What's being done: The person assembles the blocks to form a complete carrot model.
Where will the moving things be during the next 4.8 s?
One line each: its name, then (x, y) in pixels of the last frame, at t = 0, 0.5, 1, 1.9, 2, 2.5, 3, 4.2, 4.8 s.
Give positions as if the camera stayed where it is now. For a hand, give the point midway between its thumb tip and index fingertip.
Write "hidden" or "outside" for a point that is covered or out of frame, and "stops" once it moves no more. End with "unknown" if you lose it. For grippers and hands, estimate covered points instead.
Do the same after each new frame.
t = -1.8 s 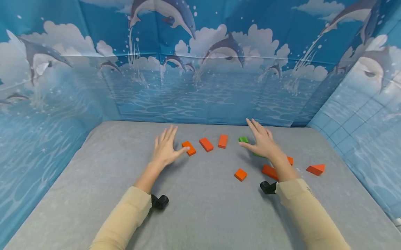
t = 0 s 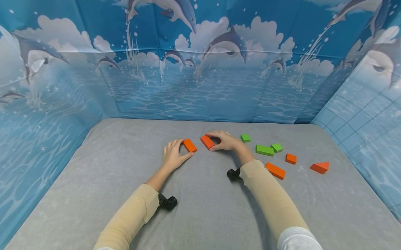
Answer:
orange rectangular block: (189, 146) (198, 150) (206, 159) stops
orange rectangular block: (207, 142) (207, 142) (208, 142) (218, 153) (217, 156) (216, 159) stops
left hand: (195, 146) (204, 151) (211, 159) stops
right hand: (214, 141) (214, 142) (214, 142) (223, 153) (223, 156) (221, 159) (221, 160) (232, 138) (232, 139)

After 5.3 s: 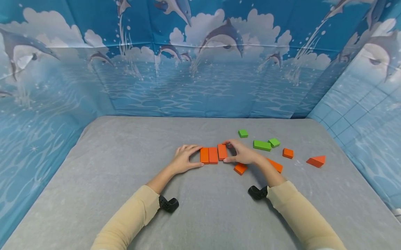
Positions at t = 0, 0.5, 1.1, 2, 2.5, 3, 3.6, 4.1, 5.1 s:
small orange square block: (241, 169) (241, 169) (241, 169) (240, 169) (240, 169) (231, 164) (210, 168) stops
right hand: (229, 151) (228, 155) (228, 156) (246, 168) (248, 170) (238, 166) (217, 168) stops

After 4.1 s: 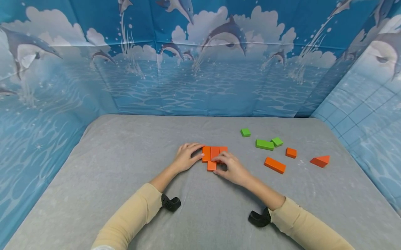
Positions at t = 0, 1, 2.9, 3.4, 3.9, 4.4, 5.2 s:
small orange square block: (291, 153) (291, 153) (286, 152) (284, 152) (279, 147) (241, 154) (221, 166)
right hand: (219, 167) (219, 168) (290, 151) (291, 151) (285, 147) (247, 155) (227, 167)

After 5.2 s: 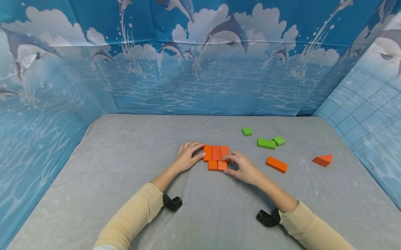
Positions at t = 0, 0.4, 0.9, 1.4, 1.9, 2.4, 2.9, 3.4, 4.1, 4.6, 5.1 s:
long orange rectangular block: (277, 164) (277, 164) (277, 164) (277, 164) (276, 163) (277, 164) (269, 163) (231, 171) (219, 176) stops
right hand: (229, 167) (229, 167) (229, 167) (247, 157) (282, 161) (285, 165) (277, 164) (239, 172) (227, 177) stops

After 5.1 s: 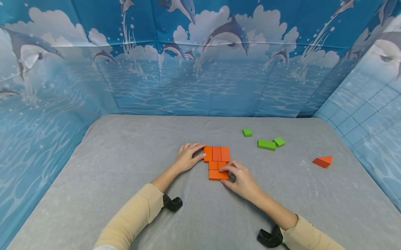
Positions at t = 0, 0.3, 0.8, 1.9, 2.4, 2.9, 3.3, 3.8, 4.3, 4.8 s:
orange triangular block: (324, 161) (324, 161) (324, 161) (324, 161) (324, 161) (323, 161) (296, 153) (246, 164) (224, 178) (219, 181)
right hand: (226, 177) (226, 177) (227, 176) (324, 156) (331, 160) (330, 161) (304, 154) (254, 166) (230, 181) (225, 183)

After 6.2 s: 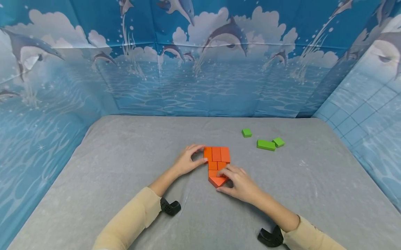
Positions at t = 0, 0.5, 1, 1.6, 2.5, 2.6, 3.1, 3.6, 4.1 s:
green rectangular block: (266, 145) (266, 145) (266, 145) (266, 145) (266, 146) (266, 145) (242, 138) (219, 139) (216, 141)
right hand: (223, 184) (223, 184) (224, 183) (272, 139) (275, 146) (275, 146) (251, 138) (228, 139) (225, 140)

